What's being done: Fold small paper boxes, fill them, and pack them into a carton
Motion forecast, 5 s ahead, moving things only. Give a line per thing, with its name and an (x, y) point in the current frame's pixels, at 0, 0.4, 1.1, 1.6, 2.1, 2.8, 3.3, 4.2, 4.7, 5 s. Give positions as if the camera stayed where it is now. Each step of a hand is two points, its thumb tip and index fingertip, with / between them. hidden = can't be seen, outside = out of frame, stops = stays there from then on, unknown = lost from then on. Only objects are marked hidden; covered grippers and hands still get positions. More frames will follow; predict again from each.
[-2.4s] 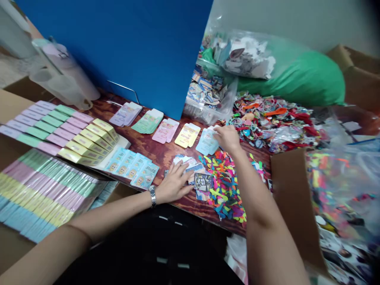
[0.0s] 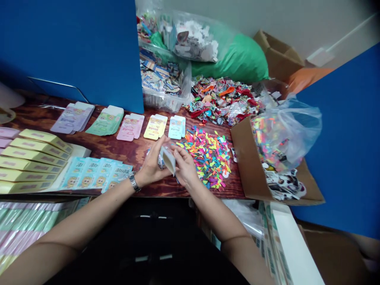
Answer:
light blue paper box: (167, 159) (161, 150) (167, 156) (172, 157) (176, 153) (176, 157) (178, 155) (181, 149) (180, 153) (180, 156)
dark printed card packet: hidden (178, 167) (176, 154) (180, 154) (178, 151) (178, 155) (180, 154) (183, 148) (182, 153) (181, 155)
small white sticker: hidden hidden hidden hidden hidden (210, 151) (209, 149) (192, 141) hidden hidden
left hand: (177, 172)/(164, 135) (168, 161)/(157, 141) (165, 163)/(164, 146) (173, 166)/(172, 147) (179, 162)/(176, 143) (178, 166)/(175, 146) (180, 164)/(176, 145) (182, 158)/(179, 140) (181, 162)/(177, 142) (180, 164)/(177, 144)
right hand: (176, 149)/(172, 146) (183, 169)/(185, 158) (183, 151)/(176, 147) (187, 152)/(182, 151) (203, 149)/(198, 144) (217, 151)/(215, 147) (215, 149)/(214, 151) (196, 141)/(191, 133) (214, 122)/(210, 121) (220, 126)/(218, 123)

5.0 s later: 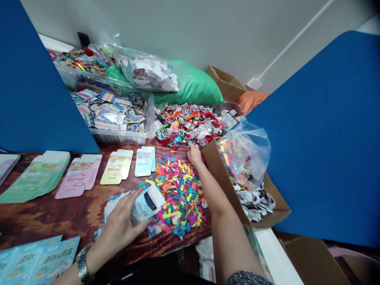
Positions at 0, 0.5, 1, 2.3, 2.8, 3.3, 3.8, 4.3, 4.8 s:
light blue paper box: (147, 205) (149, 207) (146, 203) outside hidden hidden hidden outside outside
left hand: (148, 216)/(142, 189) (150, 217)/(143, 190) (148, 213)/(141, 188) (92, 267)/(66, 238) unknown
right hand: (190, 151)/(188, 148) (187, 147)/(190, 146) (195, 145)/(195, 145) (95, 249)/(85, 242) outside outside outside outside (93, 240)/(78, 242)

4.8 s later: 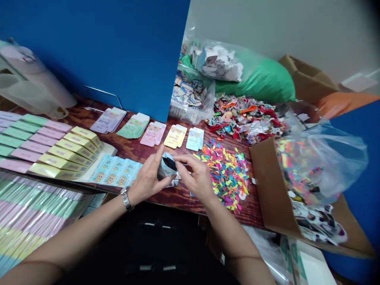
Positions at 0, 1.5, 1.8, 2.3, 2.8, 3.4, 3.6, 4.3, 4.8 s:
light blue paper box: (168, 167) (154, 181) (152, 174) (146, 160) (146, 165) stops
light blue paper box: hidden hidden hidden (196, 138) (195, 139) (199, 139) (200, 138) (194, 147) (192, 149)
light blue paper box: (134, 174) (134, 174) (141, 168) (135, 157) (135, 163) stops
left hand: (172, 174)/(163, 145) (154, 191)/(161, 171) (151, 184)/(162, 169) (149, 167)/(155, 155) (189, 153)/(190, 140) (203, 151)/(190, 124) (198, 153)/(192, 128) (191, 159)/(192, 135) (189, 157)/(190, 129)
right hand: (178, 164)/(171, 160) (163, 176)/(158, 165) (162, 181)/(160, 169) (181, 156)/(179, 148) (193, 147)/(196, 130) (202, 134)/(202, 137) (199, 140)/(198, 142) (199, 145)/(195, 142) (193, 155)/(189, 141)

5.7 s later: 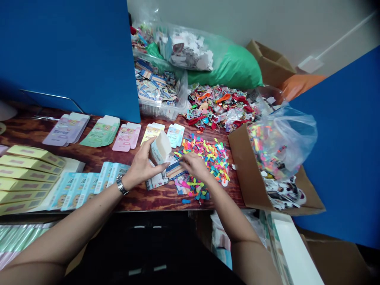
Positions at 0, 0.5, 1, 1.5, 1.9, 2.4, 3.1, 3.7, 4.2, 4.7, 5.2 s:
light blue paper box: (160, 150) (167, 156) (173, 160) (181, 162) (178, 160) (179, 158) (177, 158) (175, 152) (176, 152) (175, 147) (168, 151)
blue striped card packet: (175, 169) (175, 154) (174, 156) (182, 160) (179, 158) hidden hidden hidden hidden hidden hidden
small white sticker: hidden hidden hidden (219, 146) (220, 145) (210, 148) (184, 154) hidden hidden hidden hidden
left hand: (167, 163)/(157, 138) (170, 163)/(166, 147) (174, 167)/(169, 147) (180, 171)/(176, 150) (178, 170)/(174, 148) (177, 167)/(173, 149) (171, 165)/(174, 147) (173, 161)/(169, 143) (174, 162)/(170, 144) (174, 157)/(168, 140) (170, 161)/(163, 140)
right hand: (181, 164)/(180, 159) (179, 151)/(173, 147) (223, 144)/(221, 143) (216, 148)/(221, 146) (218, 143)/(218, 144) (208, 150)/(211, 153) (183, 157)/(185, 159) (201, 130)/(199, 128) (201, 132)/(200, 131) (194, 137)/(195, 136) (179, 151)/(172, 148)

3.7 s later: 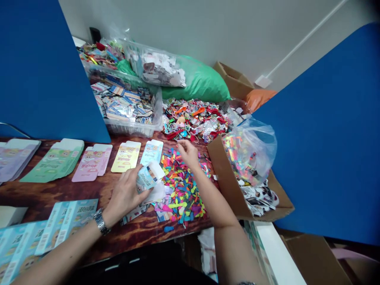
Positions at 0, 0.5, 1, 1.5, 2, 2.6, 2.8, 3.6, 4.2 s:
light blue paper box: (150, 177) (151, 177) (149, 170) (141, 177) (142, 181) (145, 181) (146, 179) (137, 182) (133, 190)
small red trinket: hidden hidden hidden hidden hidden (192, 137) (196, 137) (142, 176) hidden
left hand: (149, 186)/(143, 166) (151, 187)/(145, 166) (150, 181)/(142, 162) (145, 187)/(135, 164) (146, 191)/(134, 163) (148, 188)/(139, 161) (148, 188)/(139, 161) (143, 190)/(127, 162) (138, 199)/(131, 178)
right hand: (178, 147)/(176, 145) (180, 146)/(180, 144) (169, 157)/(170, 156) (152, 177)/(144, 175) (183, 147)/(182, 146) (191, 140)/(194, 137) (195, 137)/(194, 137) (154, 169)/(153, 164) (145, 188)/(137, 177)

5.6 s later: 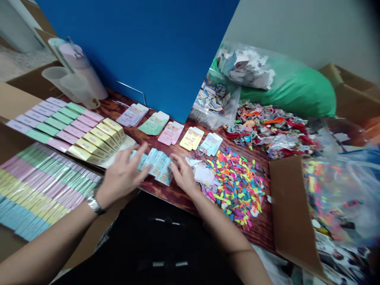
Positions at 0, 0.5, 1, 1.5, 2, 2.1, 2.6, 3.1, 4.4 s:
light blue paper box: (161, 165) (160, 160) (166, 156) (166, 158) (166, 156) (165, 156) (142, 142) (122, 142) (112, 142)
light blue paper box: (167, 172) (165, 166) (172, 156) (172, 157) (172, 155) (170, 154) (148, 138) (126, 138) (115, 139)
light blue paper box: (154, 161) (154, 159) (160, 158) (160, 161) (161, 158) (159, 157) (137, 148) (118, 148) (109, 146)
light blue paper box: (145, 162) (148, 165) (154, 162) (154, 164) (157, 161) (156, 159) (138, 155) (118, 155) (106, 150)
light blue paper box: (138, 159) (140, 161) (146, 163) (147, 166) (150, 163) (148, 161) (129, 161) (110, 160) (103, 155)
light blue paper box: (132, 157) (135, 158) (138, 164) (141, 166) (144, 165) (142, 164) (125, 167) (107, 165) (100, 160)
left hand: (148, 166)/(145, 144) (139, 166)/(133, 149) (143, 176)/(139, 153) (148, 178)/(153, 163) (148, 176)/(138, 150) (148, 175)/(136, 148) (133, 180)/(121, 158) (122, 173)/(104, 157) (114, 163)/(94, 139)
right hand: (171, 163)/(170, 155) (165, 162)/(166, 152) (170, 168)/(170, 157) (162, 171)/(159, 159) (163, 164)/(165, 145) (162, 162)/(165, 143) (145, 151)/(148, 133) (125, 150)/(125, 135) (97, 138)/(92, 120)

